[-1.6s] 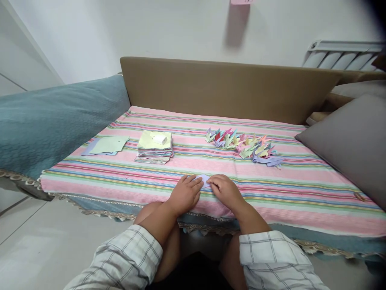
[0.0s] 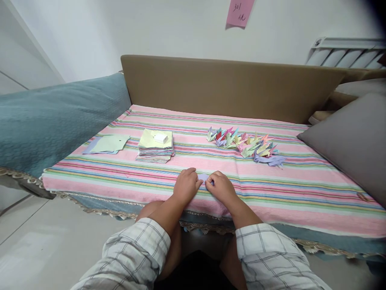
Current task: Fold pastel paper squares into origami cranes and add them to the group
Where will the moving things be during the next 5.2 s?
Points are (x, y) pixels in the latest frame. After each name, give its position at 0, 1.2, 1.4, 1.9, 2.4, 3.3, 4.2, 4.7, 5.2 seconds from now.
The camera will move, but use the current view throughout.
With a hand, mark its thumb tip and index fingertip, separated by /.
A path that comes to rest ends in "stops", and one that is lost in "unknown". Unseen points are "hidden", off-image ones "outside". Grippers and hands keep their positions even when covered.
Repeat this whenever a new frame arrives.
left hand: (201, 181)/(197, 182) (192, 183)/(197, 184) (202, 195)/(210, 188) (207, 196)/(205, 186) (195, 186)/(202, 186) (199, 181)/(197, 185) (196, 181)/(201, 173) (197, 180)/(201, 178) (197, 181)/(200, 178)
right hand: (208, 181)/(209, 185) (210, 182)/(205, 178) (210, 182)/(205, 178) (212, 184)/(204, 180) (208, 188)/(204, 184) (205, 181)/(206, 185) (208, 182)/(204, 176) (208, 181)/(201, 178) (212, 181)/(204, 173)

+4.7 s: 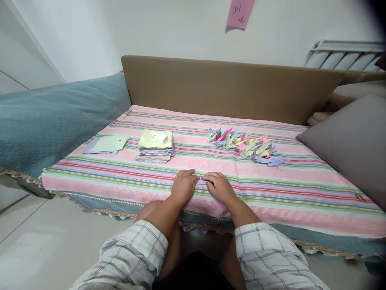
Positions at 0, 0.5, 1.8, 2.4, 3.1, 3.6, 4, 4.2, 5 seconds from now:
lavender origami paper: (201, 180) (203, 181) (198, 180) (203, 180) (209, 180) (205, 164) (205, 168) stops
right hand: (207, 181)/(200, 178) (211, 181)/(204, 174) (196, 195)/(198, 178) (199, 193)/(197, 178) (214, 188)/(218, 176) (216, 160)/(211, 160) (207, 166)/(207, 164) (208, 167)/(209, 165) (209, 170)/(207, 169)

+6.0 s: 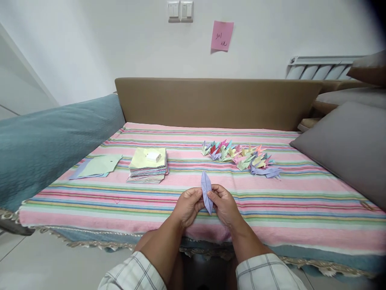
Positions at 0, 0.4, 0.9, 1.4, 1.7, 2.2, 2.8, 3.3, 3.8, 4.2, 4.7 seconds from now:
lavender origami paper: (207, 193) (208, 194) (206, 195) (205, 194) (205, 195) (207, 197) (205, 200) (206, 205) (208, 208) stops
left hand: (204, 191)/(208, 192) (205, 193)/(206, 195) (206, 192)/(205, 194) (208, 196)/(204, 194) (209, 197)/(203, 195) (208, 196)/(206, 194) (206, 195)/(201, 197) (212, 204)/(204, 203) (212, 206)/(204, 209) (210, 206)/(204, 210) (214, 214)/(205, 213)
right hand: (208, 193)/(208, 190) (209, 193)/(209, 191) (208, 194)/(208, 192) (208, 195)/(208, 194) (207, 197)/(207, 196) (209, 193)/(209, 195) (206, 195)/(207, 196) (206, 195)/(207, 200) (206, 195)/(209, 201) (205, 198)/(208, 202) (208, 191)/(209, 196)

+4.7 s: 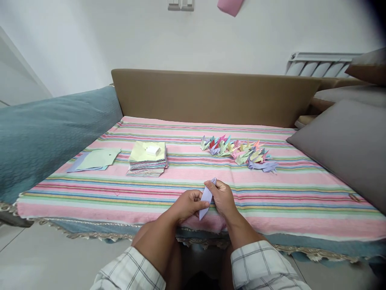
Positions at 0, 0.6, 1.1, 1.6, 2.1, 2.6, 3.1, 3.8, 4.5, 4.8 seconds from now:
lavender origami paper: (207, 199) (208, 194) (209, 192) (205, 198) stops
left hand: (211, 204)/(203, 204) (213, 205)/(205, 209) (207, 210)/(202, 213) (200, 196)/(203, 194) (201, 205)/(207, 192) (205, 213)/(206, 195) (202, 200)/(205, 195) (202, 193)/(200, 196) stops
right hand: (206, 183)/(206, 189) (207, 178)/(208, 183) (207, 176)/(208, 183) (202, 185)/(204, 174) (212, 200)/(205, 198) (211, 198)/(205, 197) (210, 201)/(207, 199) (207, 193)/(208, 196) stops

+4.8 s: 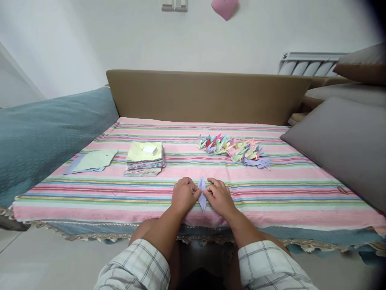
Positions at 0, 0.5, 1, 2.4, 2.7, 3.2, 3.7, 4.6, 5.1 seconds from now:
left hand: (200, 190)/(197, 193) (200, 190)/(196, 193) (199, 190)/(196, 193) (200, 191)/(202, 187) (200, 190)/(202, 187) (203, 190)/(201, 187) (203, 191)/(202, 187) (199, 192)/(199, 184) (206, 192)/(195, 180)
right hand: (205, 191)/(206, 195) (204, 189)/(206, 195) (206, 190)/(206, 194) (208, 194)/(205, 193) (208, 194)/(205, 193) (209, 195)/(207, 195) (211, 197)/(204, 194) (206, 188)/(204, 183) (205, 185)/(204, 185)

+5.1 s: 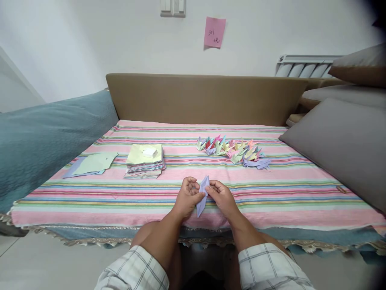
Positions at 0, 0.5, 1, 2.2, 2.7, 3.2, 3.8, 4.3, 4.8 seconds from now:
lavender origami paper: (203, 195) (204, 186) (197, 186) (203, 191) (202, 184) stops
left hand: (207, 193)/(195, 182) (209, 194)/(204, 190) (199, 184)/(194, 188) (205, 196)/(201, 189) (203, 189)/(200, 192) (203, 188)/(200, 193) (204, 187)/(199, 191) (205, 187)/(197, 184) (205, 188)/(200, 181)
right hand: (206, 187)/(204, 187) (212, 183)/(205, 185) (203, 192)/(202, 189) (205, 194)/(204, 190) (206, 190)/(204, 191) (206, 187)/(206, 194) (205, 185)/(207, 189) (205, 185)/(207, 190) (205, 186)/(207, 179)

